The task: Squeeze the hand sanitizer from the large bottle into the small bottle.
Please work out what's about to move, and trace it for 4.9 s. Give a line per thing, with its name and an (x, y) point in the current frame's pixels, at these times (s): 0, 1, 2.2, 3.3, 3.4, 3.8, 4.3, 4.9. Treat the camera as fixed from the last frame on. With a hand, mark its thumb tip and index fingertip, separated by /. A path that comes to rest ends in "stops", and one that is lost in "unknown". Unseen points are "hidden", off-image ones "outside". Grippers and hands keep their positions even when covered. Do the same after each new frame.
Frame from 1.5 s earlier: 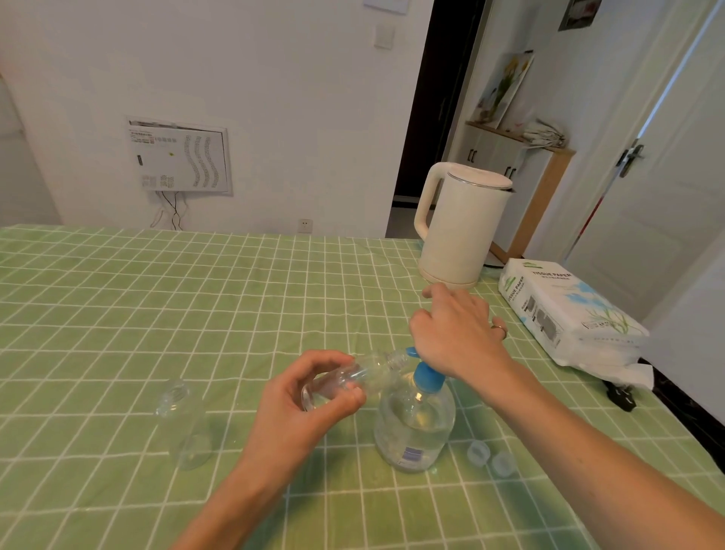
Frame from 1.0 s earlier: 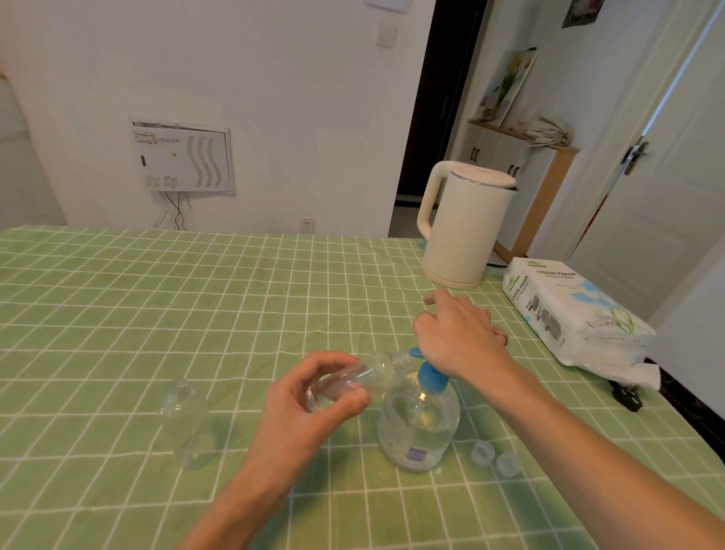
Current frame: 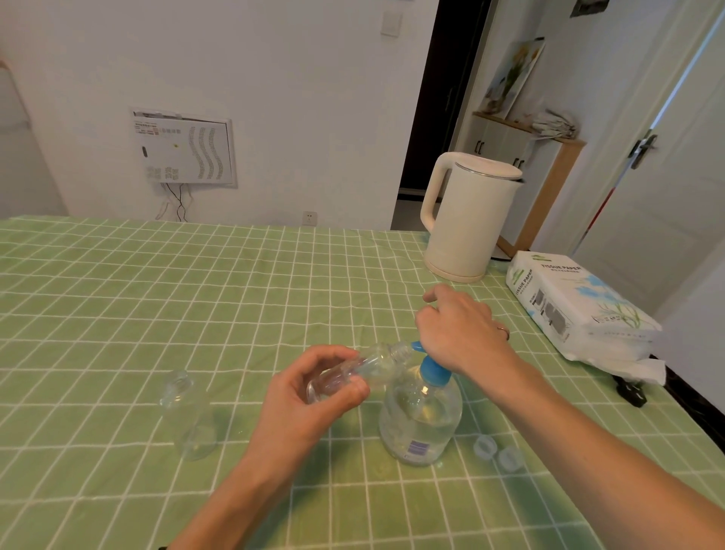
right hand: (430, 312)/(424, 299) (431, 311)/(425, 301) (432, 311)/(425, 299) (428, 317)/(419, 312) (429, 313)/(421, 306) (428, 315)/(418, 311) (431, 309)/(424, 299) (432, 305)/(442, 273)

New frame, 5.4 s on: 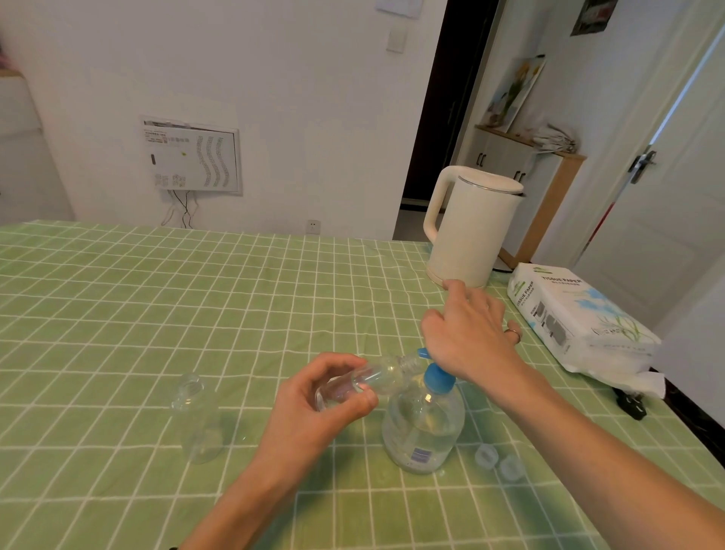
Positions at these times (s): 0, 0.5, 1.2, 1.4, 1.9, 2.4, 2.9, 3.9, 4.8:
right hand: (435, 315)/(445, 286) (435, 318)/(439, 298) (435, 309)/(441, 300) (433, 312)/(438, 300) (433, 310)/(440, 300) (432, 310)/(437, 302) (430, 315)/(434, 304) stops

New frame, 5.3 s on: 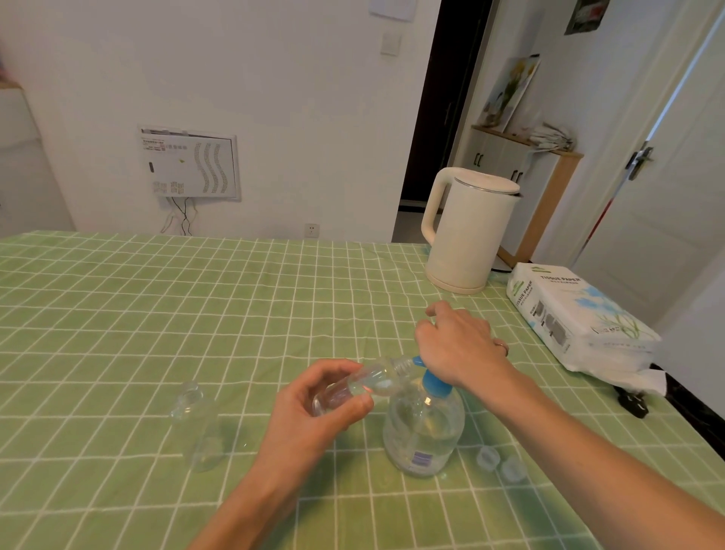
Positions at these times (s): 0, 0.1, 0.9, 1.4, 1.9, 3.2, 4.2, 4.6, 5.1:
small clear plastic bottle: (362, 386) (365, 386) (367, 388) (364, 386) (364, 385) (363, 385) (368, 395) stops
left hand: (369, 403)/(365, 377) (371, 403)/(366, 376) (376, 408)/(369, 379) (376, 404)/(367, 375) (372, 404)/(367, 376) (374, 404)/(368, 374) (368, 382)/(372, 384) (359, 378)/(377, 383) (358, 381)/(376, 390)

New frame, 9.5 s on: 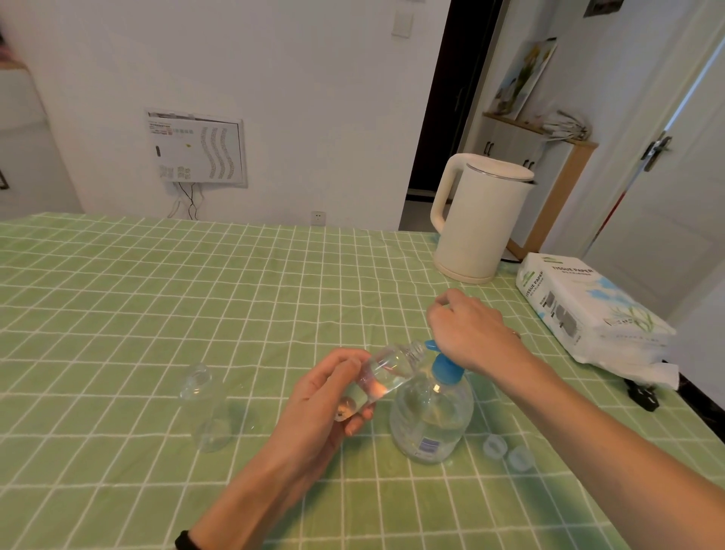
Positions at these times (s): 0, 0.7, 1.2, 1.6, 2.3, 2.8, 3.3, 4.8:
right hand: (439, 308)/(435, 305) (440, 307)/(437, 306) (439, 306)/(437, 304) (438, 312)/(432, 313) (439, 308)/(436, 308) (438, 312)/(434, 312) (437, 316)/(432, 320) (440, 311)/(433, 312)

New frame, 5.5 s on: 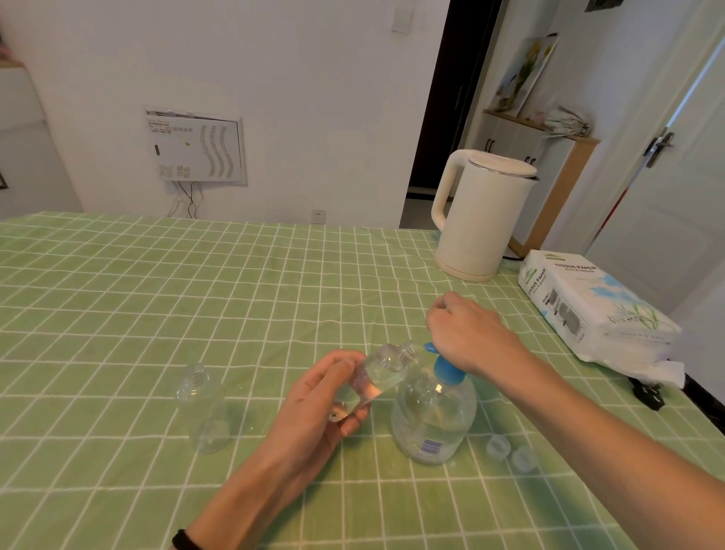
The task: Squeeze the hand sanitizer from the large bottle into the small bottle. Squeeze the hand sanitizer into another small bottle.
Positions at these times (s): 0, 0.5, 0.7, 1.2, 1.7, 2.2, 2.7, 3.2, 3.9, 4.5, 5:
left hand: (358, 362)/(374, 371) (360, 362)/(376, 370) (360, 361)/(376, 370) (361, 362)/(375, 370) (360, 362)/(375, 369) (362, 364)/(377, 372) (361, 362)/(376, 371) (362, 362)/(377, 370) (362, 363)/(376, 371) (363, 363)/(376, 375) (385, 407)/(396, 360)
right hand: (439, 315)/(430, 316) (440, 313)/(432, 315) (439, 313)/(434, 314) (439, 314)/(433, 313) (441, 317)/(435, 315) (440, 311)/(438, 311) (442, 311)/(437, 309) (441, 309)/(436, 307) (440, 313)/(432, 313) (440, 314)/(431, 316) (460, 282)/(438, 292)

